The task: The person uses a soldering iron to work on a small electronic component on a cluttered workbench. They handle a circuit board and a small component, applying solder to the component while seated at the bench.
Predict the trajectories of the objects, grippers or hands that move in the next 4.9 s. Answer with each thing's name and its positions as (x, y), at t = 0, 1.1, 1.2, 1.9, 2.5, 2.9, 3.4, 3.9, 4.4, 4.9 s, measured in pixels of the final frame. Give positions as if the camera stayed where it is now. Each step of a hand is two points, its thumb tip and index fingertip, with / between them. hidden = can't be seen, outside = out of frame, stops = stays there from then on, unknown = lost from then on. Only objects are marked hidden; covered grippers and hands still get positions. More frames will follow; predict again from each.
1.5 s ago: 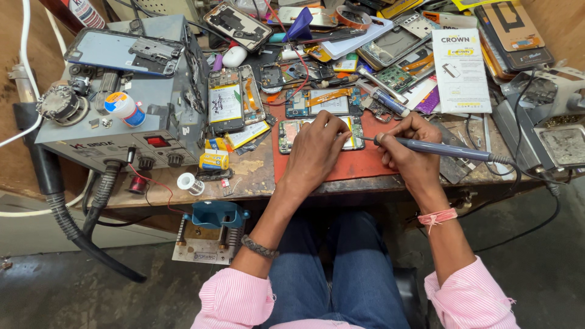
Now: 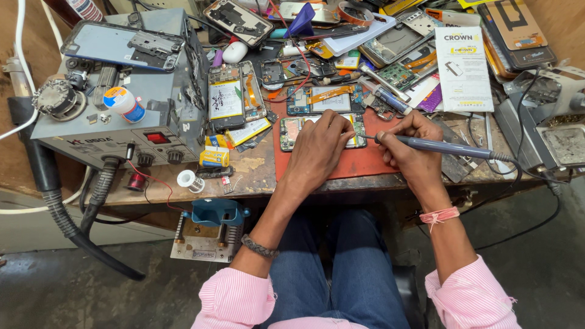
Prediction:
left hand: (353, 134)/(346, 128) (300, 111)/(268, 87) (304, 111)/(254, 83) (315, 119)/(287, 90) (337, 137)/(321, 106) (347, 145)/(327, 114) (344, 159)/(331, 119) (330, 157)/(330, 118) (327, 159)/(335, 116) (327, 155)/(333, 103)
right hand: (381, 131)/(393, 136) (382, 131)/(396, 135) (381, 131)/(394, 136) (381, 132)/(394, 136) (398, 121)/(403, 125) (394, 119)/(399, 124) (387, 124)/(391, 139) (398, 117)/(399, 131) (395, 115)/(391, 125) (401, 109)/(393, 111)

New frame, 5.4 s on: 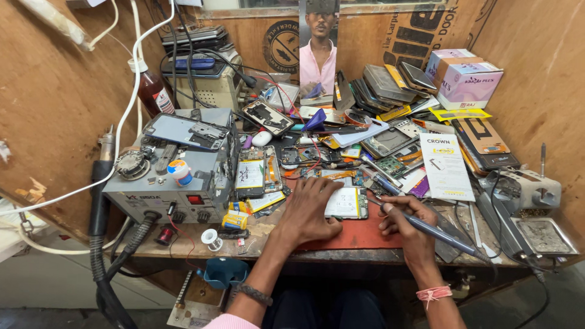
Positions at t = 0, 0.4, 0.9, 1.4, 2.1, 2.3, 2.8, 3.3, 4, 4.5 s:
right hand: (388, 205)/(385, 200) (386, 207)/(389, 208) (384, 209)/(386, 209) (381, 209)/(383, 208) stops

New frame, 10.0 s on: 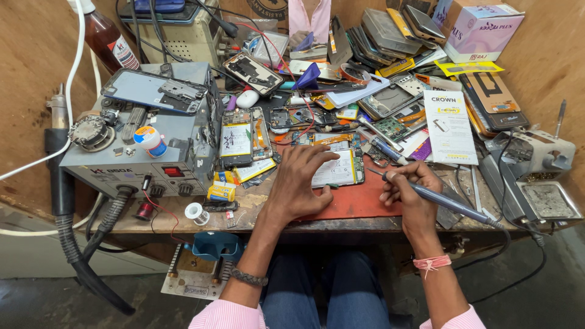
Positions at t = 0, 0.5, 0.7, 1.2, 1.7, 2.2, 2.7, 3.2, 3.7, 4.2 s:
opened phone with white battery: (323, 170) (324, 172) (327, 172) (337, 175) (335, 181) (329, 163) (374, 100) (380, 105) stops
beige and black phone frame: (252, 73) (252, 73) (252, 73) (252, 73) (252, 73) (252, 73) (252, 73) (252, 73) (255, 76) (271, 79)
left hand: (323, 189)/(333, 157) (323, 190)/(330, 156) (326, 189)/(331, 155) (336, 191)/(334, 156) (333, 184)/(319, 156) (317, 151)/(321, 144) (369, 98)/(365, 94) (369, 83)/(352, 68) (264, 100)/(264, 91) (296, 115)/(287, 100)
right hand: (391, 171)/(394, 175) (390, 172)/(391, 174) (393, 171)/(395, 171) (401, 167)/(404, 166) (400, 167)/(404, 166) (397, 170)/(400, 168) (394, 170)/(397, 169) stops

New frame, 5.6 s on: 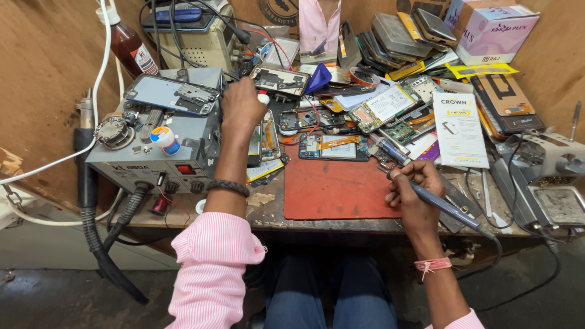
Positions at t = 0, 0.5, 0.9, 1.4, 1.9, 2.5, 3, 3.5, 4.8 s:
dark opened phone with handwriting on its battery: (254, 144) (248, 144) (239, 151) (261, 141) (278, 133) stops
left hand: (258, 102)/(253, 93) (294, 134)/(283, 119) (279, 124)/(258, 117) (284, 108)/(272, 107) (251, 99)/(253, 96) (251, 97)/(253, 93) (282, 83)/(284, 83) (310, 141)/(311, 134) (333, 152)/(332, 145)
right hand: (396, 170)/(403, 171) (395, 170)/(401, 173) (394, 172)/(400, 173) (390, 170)/(394, 171) (391, 170)/(395, 170) (391, 169)/(394, 168) (390, 169)/(394, 169) (389, 170)/(393, 171) (387, 172)/(387, 171)

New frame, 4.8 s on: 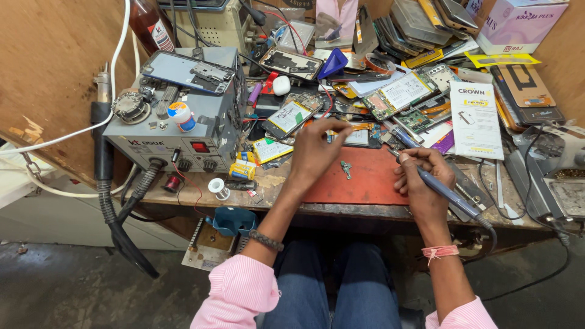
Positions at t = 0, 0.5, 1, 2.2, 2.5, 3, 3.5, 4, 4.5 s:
blue-grey soldering iron: (442, 189) (438, 186) (440, 187) (434, 190) (431, 185) (433, 186) (426, 187) (440, 187) (411, 189)
small green circuit board: (346, 169) (346, 169) (346, 169) (350, 166) (350, 167) (352, 159) stops
left hand: (350, 132)/(349, 126) (293, 116)/(300, 119) (289, 113)/(302, 120) (349, 172)/(346, 152) (356, 177)/(342, 159) (347, 170)/(344, 149) (348, 170)/(344, 165) (350, 171)/(349, 162) (354, 168)/(346, 166)
right hand: (403, 155)/(404, 154) (402, 156)/(403, 154) (402, 155)/(403, 153) (386, 169)/(386, 161) (389, 166)/(393, 160) (390, 166)/(394, 157) (381, 170)/(384, 162) (400, 158)/(403, 153) (376, 170)/(379, 158)

